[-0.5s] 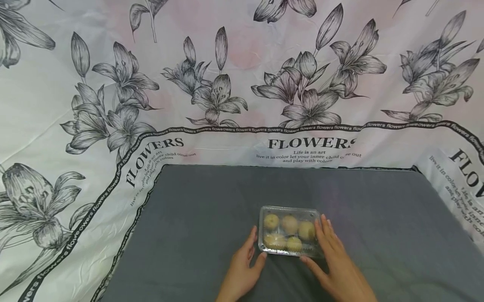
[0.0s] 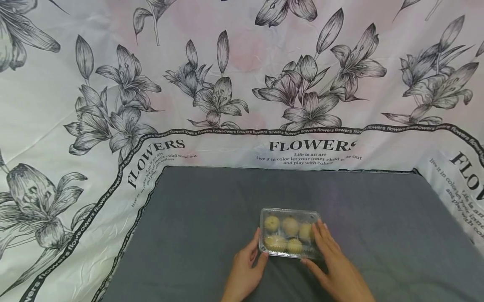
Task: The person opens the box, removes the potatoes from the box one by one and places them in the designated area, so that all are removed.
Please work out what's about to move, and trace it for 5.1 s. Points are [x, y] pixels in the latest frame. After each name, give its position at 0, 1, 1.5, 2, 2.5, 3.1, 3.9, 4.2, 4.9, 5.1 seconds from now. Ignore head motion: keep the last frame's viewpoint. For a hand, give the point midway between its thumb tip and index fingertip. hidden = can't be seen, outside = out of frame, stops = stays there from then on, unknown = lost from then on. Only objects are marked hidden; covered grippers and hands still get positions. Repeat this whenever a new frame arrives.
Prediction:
right hand: [308, 240] [311, 241] [311, 239] [312, 234] [315, 228] [316, 218] [318, 208] [321, 206] [322, 200] [322, 199]

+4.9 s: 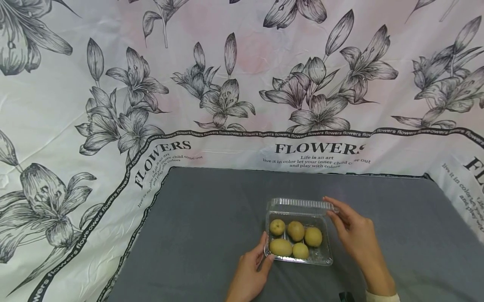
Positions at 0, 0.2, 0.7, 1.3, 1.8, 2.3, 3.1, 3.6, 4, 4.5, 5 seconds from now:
clear plastic clamshell box: [299, 234] [298, 233] [298, 232] [298, 229] stops
right hand: [329, 204] [329, 203] [330, 199] [328, 194] [326, 191] [322, 188] [319, 187] [319, 187] [318, 188] [319, 189] [318, 192]

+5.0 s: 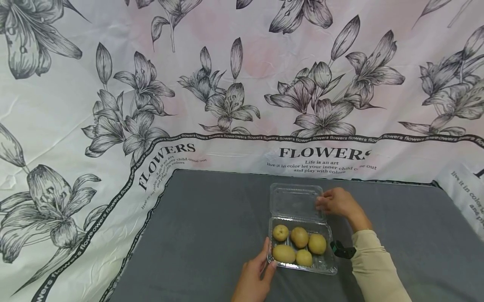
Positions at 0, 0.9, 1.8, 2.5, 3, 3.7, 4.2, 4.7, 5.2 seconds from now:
right hand: [322, 197] [325, 194] [295, 210] [287, 230] [285, 233] [281, 232] stops

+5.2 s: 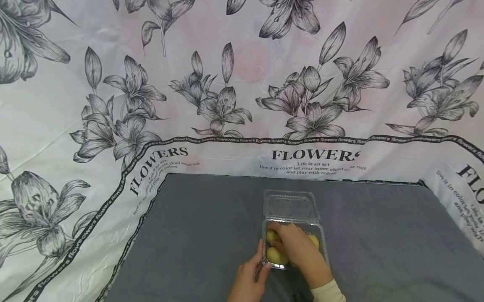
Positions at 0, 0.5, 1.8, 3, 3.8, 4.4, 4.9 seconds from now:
small yellow potato: [273, 236] [274, 236] [287, 223] [315, 215] [331, 218] [335, 224] [336, 228]
right hand: [273, 237] [274, 235] [289, 221] [319, 214] [334, 216] [337, 221] [339, 224]

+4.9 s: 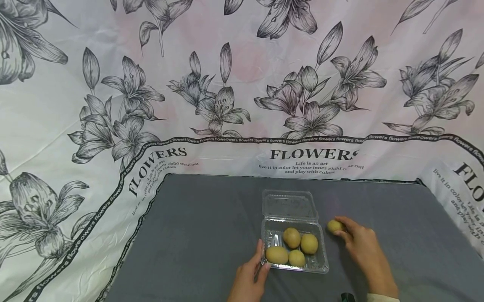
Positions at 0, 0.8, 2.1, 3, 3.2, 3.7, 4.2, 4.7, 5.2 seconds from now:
right hand: [338, 223] [340, 228] [334, 224] [314, 233] [309, 237] [308, 241] stops

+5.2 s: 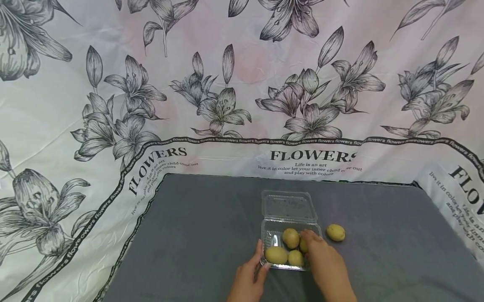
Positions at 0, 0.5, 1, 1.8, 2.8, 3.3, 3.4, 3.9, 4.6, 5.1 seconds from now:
yellow potato: [307, 243] [306, 244] [307, 244] [307, 243] [314, 234] [325, 231] [327, 231] [336, 230] [349, 231] [354, 231]
right hand: [307, 244] [309, 243] [310, 241] [309, 243] [316, 234] [327, 231] [329, 230] [340, 229] [351, 229] [357, 230]

